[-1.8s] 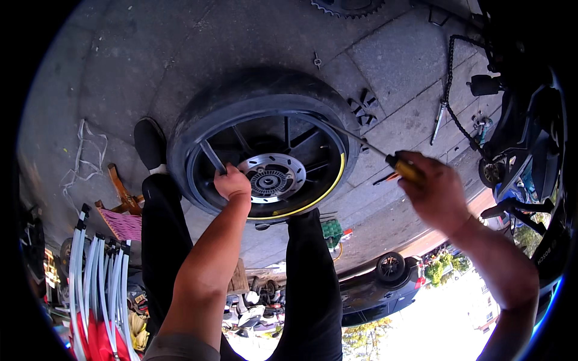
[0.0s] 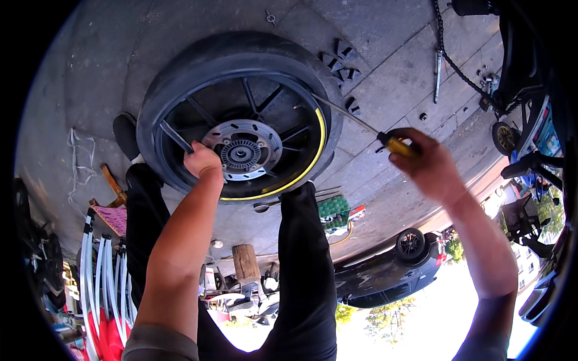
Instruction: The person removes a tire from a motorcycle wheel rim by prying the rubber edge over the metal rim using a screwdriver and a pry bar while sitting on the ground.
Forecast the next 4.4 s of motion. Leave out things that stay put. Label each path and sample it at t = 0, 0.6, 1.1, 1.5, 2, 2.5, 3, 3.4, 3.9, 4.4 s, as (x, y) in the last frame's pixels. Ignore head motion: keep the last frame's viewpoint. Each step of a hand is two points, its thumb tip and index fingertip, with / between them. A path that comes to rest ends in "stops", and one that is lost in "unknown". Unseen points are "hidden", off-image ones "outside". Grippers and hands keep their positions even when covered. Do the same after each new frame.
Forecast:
yellow-handled screwdriver: (370, 129) (285, 154) (377, 140) (386, 128) (383, 114) (345, 155) (299, 150) (349, 174) (377, 145) (338, 164)
motorcycle wheel with black tire: (240, 131) (241, 125) (242, 134) (242, 132) (240, 129) (237, 132) (242, 132) (250, 143) (255, 138) (250, 135)
right hand: (396, 153)/(395, 135) (263, 190)/(278, 181) (401, 174)/(398, 152) (417, 145)/(408, 128) (419, 129)/(408, 115) (351, 202)/(357, 170) (278, 182)/(297, 169) (362, 206)/(367, 187) (399, 164)/(392, 153) (335, 205)/(344, 183)

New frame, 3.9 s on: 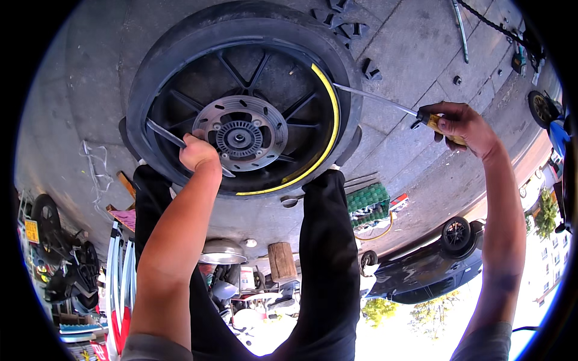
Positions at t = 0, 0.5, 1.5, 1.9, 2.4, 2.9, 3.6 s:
yellow-handled screwdriver: (404, 108) (354, 134) (396, 143) (351, 157) (318, 145) (303, 189) (291, 248)
flat metal pry bar: (187, 147) (194, 153) (191, 151) (196, 155) (200, 150) (191, 222) (113, 85)
left hand: (186, 133)/(199, 132) (191, 140)/(204, 140) (189, 138)/(203, 133) (189, 142)/(202, 133) (197, 138)/(208, 139) (198, 201)/(202, 209) (117, 81)/(115, 82)
right hand: (435, 129)/(425, 117) (354, 189)/(366, 159) (419, 166)/(410, 153) (342, 206)/(353, 184) (288, 174)/(310, 161) (273, 206)/(285, 198) (254, 281)/(263, 254)

